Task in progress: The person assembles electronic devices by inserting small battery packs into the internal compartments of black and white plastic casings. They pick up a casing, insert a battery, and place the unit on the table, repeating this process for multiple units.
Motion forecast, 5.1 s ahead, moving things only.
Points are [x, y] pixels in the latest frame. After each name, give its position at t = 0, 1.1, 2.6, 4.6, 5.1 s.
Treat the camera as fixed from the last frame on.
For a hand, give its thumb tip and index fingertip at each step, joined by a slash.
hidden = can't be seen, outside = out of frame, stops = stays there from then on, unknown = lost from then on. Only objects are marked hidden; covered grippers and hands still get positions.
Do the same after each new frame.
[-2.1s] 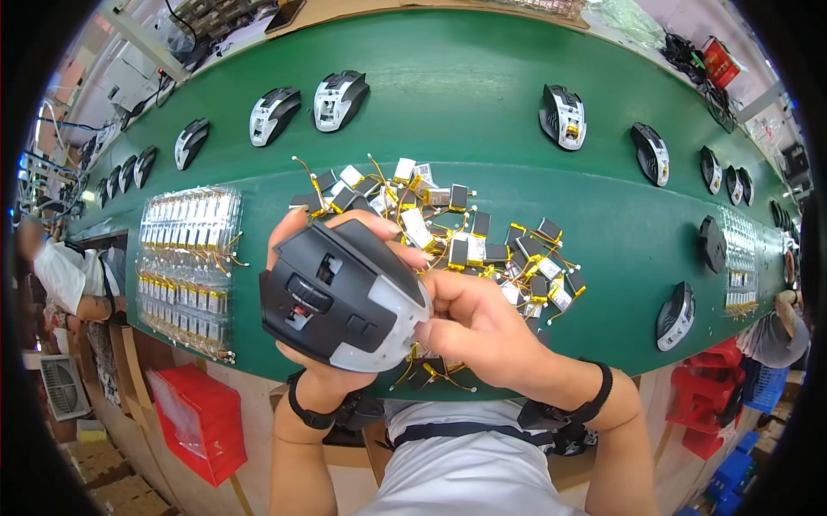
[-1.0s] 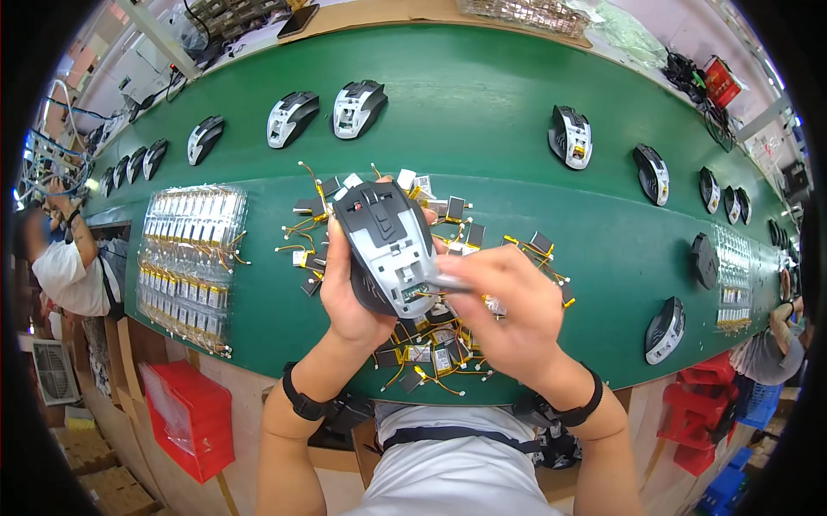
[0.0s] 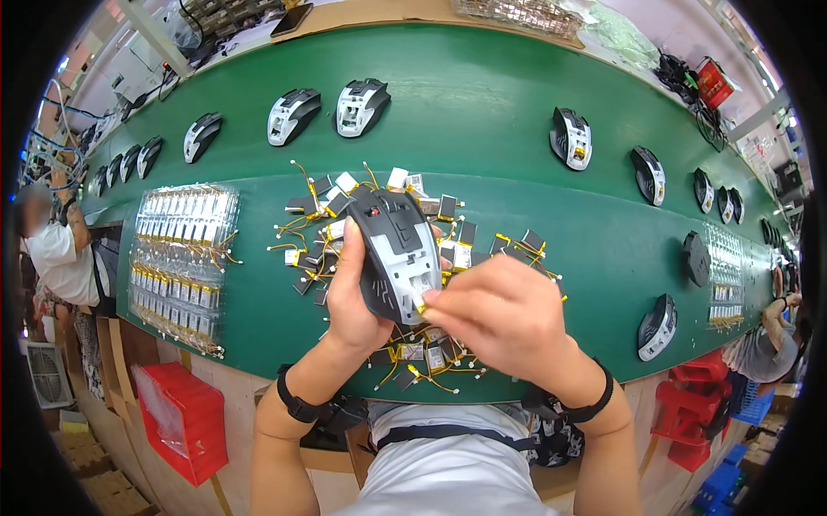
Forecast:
black and white mouse casing: [395, 254] [370, 252] [327, 246] [482, 128] [482, 128]
black and white mouse casing: [362, 107] [362, 107] [362, 107] [398, 91] [356, 189]
small battery pack with wires: [421, 298] [389, 285] [342, 273] [481, 140] [481, 140]
left hand: [336, 223]/[413, 212] [313, 215]/[386, 197] [275, 218]/[346, 197] [422, 103]/[374, 83] [333, 154]/[361, 156]
right hand: [440, 316]/[437, 295] [437, 301]/[422, 280] [398, 316]/[360, 293] [419, 219]/[429, 216] [437, 226]/[434, 220]

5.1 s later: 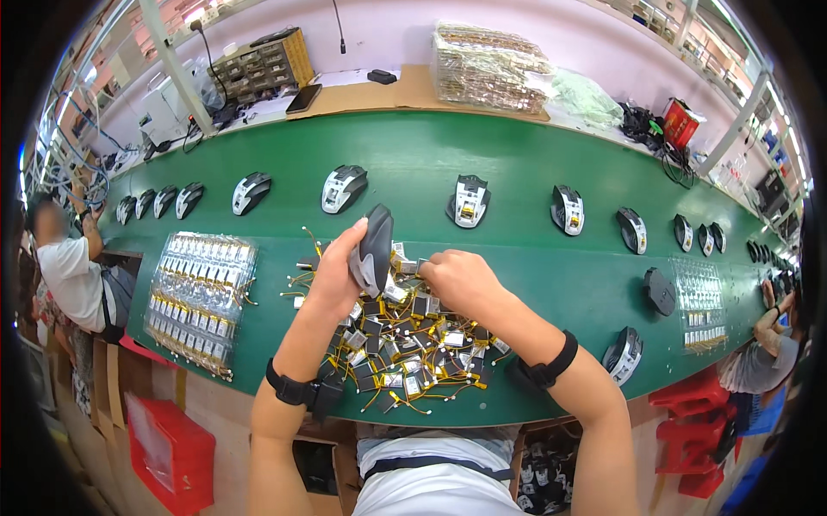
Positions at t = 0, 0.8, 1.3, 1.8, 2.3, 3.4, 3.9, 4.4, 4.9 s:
black and white mouse casing: [372, 250] [374, 261] [360, 267] [361, 274] [362, 277] [352, 278] [357, 291] stops
left hand: [358, 221]/[378, 225] [358, 246]/[373, 241] [370, 269]/[373, 240] [361, 275]/[380, 238] [370, 284]/[377, 237] [350, 286]/[369, 235] [377, 303]/[369, 240] [385, 314]/[371, 246] [382, 302]/[372, 243]
right hand: [433, 281]/[431, 276] [421, 281]/[417, 280] [403, 299]/[407, 302] [410, 298]/[419, 299] [409, 301]/[422, 303] [397, 296]/[404, 297] [401, 299]/[410, 302] [397, 301]/[405, 304] [398, 306]/[408, 308]

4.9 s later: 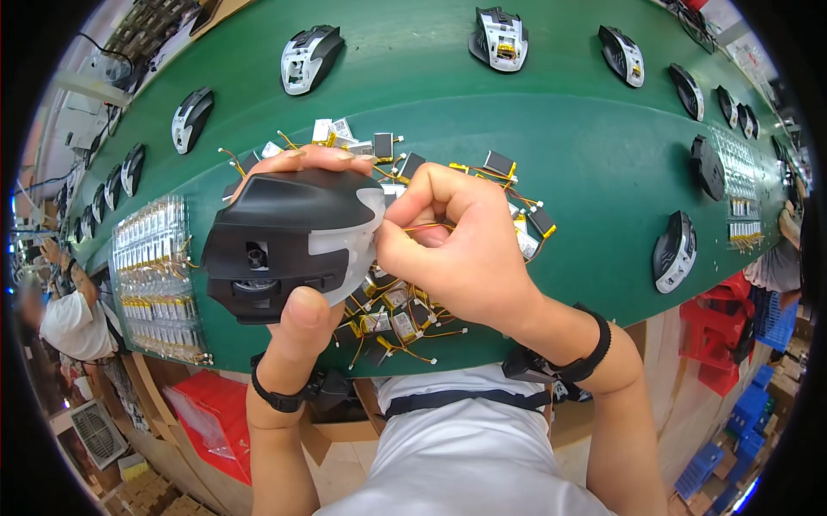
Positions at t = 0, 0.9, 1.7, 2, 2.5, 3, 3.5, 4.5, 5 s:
black and white mouse casing: [295, 245] [292, 230] [324, 194] [338, 200] [343, 201] [327, 199] [321, 203] [360, 222] [371, 233]
left hand: [310, 304]/[292, 139] [321, 281]/[291, 129] [225, 172]/[350, 120] [263, 165]/[356, 132] [270, 163]/[358, 138] [254, 174]/[352, 131] [244, 181]/[347, 127] [280, 190]/[386, 150] [285, 199]/[396, 155]
right hand: [376, 234]/[395, 232] [387, 219]/[401, 215] [412, 236]/[414, 229] [418, 256]/[419, 245] [407, 257]/[397, 246] [408, 267]/[394, 252] [417, 266]/[378, 248] [408, 276]/[401, 279] [417, 284]/[408, 292]

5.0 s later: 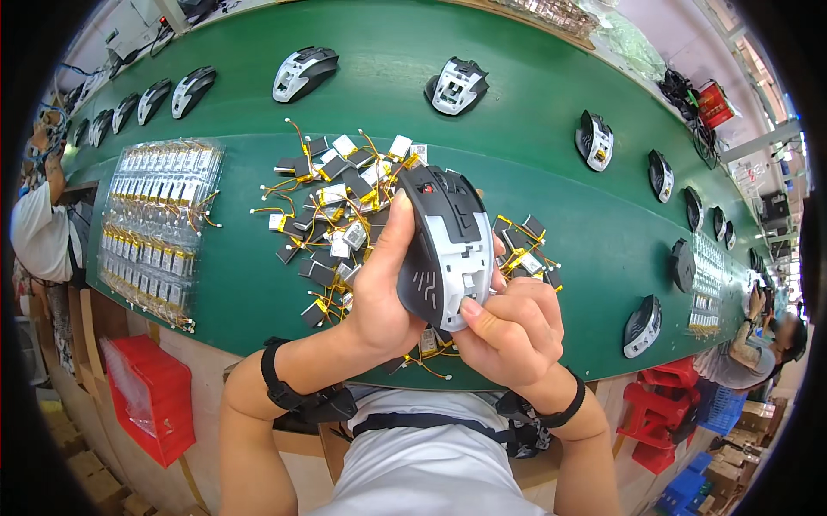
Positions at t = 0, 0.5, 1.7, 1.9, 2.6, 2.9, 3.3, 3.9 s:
black and white mouse casing: [445, 248] [446, 244] [425, 223] [427, 223] [415, 218] [423, 223] [439, 232] [437, 229]
small battery pack with wires: hidden hidden [527, 248] [503, 246] [442, 259] [444, 275] [464, 281] [465, 272]
left hand: [381, 192]/[479, 193] [389, 191]/[480, 200] [363, 170]/[459, 168] [368, 171]/[463, 169] [366, 169]/[453, 174] [370, 170]/[460, 174] [379, 183]/[468, 177] [386, 179]/[471, 181]
right hand: [459, 301]/[466, 303] [459, 301]/[474, 314] [513, 263]/[536, 209] [503, 269]/[514, 222] [449, 292]/[451, 258] [456, 301]/[464, 282] [465, 294]/[493, 277] [467, 281]/[491, 269]

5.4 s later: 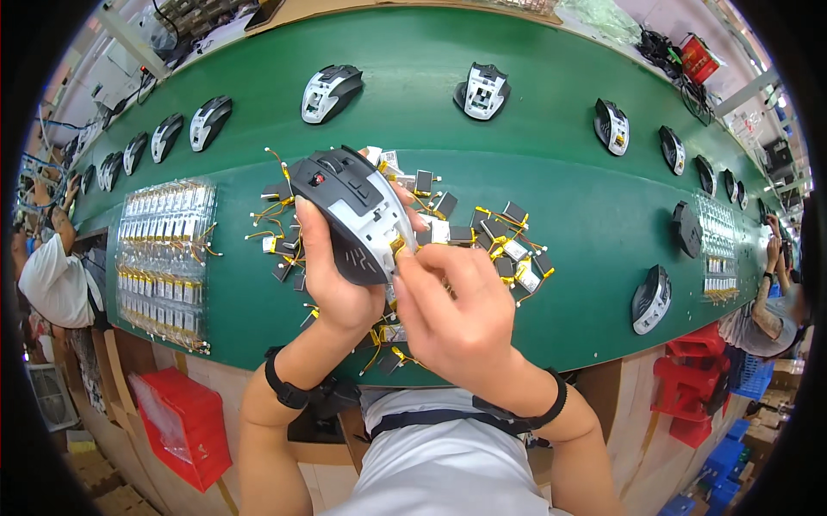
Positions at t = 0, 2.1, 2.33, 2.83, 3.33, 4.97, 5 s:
black and white mouse casing: [354, 214] [609, 122] [585, 129] [645, 141] stops
black and white mouse casing: [482, 92] [482, 92] [482, 92] [482, 92] [527, 58] [452, 210] [454, 209]
small battery pack with wires: [399, 246] [649, 176] [590, 145] [652, 150] stops
left hand: [286, 203]/[369, 155] [473, 113]/[488, 125] [572, 108]/[560, 111] [544, 91]/[512, 61] [547, 81]/[506, 47] [405, 177]/[470, 160] [405, 177]/[470, 158]
right hand: [408, 284]/[410, 253] [521, 264]/[521, 233] [515, 250]/[519, 218] [534, 221]/[538, 192] [544, 214]/[548, 205] [585, 235]/[580, 236] [583, 239]/[579, 239]

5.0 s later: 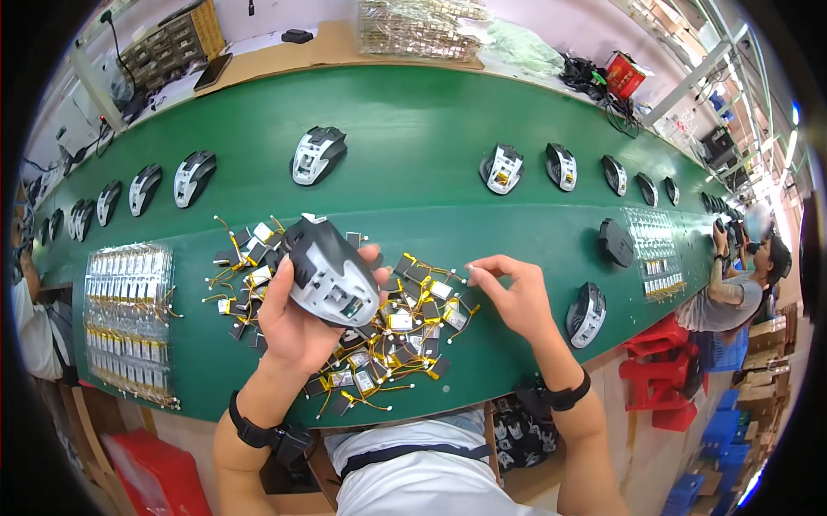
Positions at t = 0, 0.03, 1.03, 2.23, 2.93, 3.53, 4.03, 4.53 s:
black and white mouse casing: [328, 272] [328, 272] [314, 310] [314, 308] [327, 282] [326, 283] [333, 292] [333, 295]
small battery pack with wires: hidden hidden hidden hidden [433, 322] [429, 323] [392, 334] [360, 323]
left hand: [279, 253]/[338, 227] [278, 254]/[337, 226] [349, 353]/[306, 227] [333, 353]/[321, 233] [310, 296]/[341, 223] [312, 293]/[343, 230] [279, 268]/[341, 237] [270, 258]/[341, 242]
right hand: [475, 270]/[473, 270] [470, 274]/[469, 275] [374, 310]/[394, 313] [373, 319]/[377, 307] [410, 348]/[410, 291] [398, 352]/[404, 312] [390, 333]/[377, 297] [378, 335]/[366, 315]

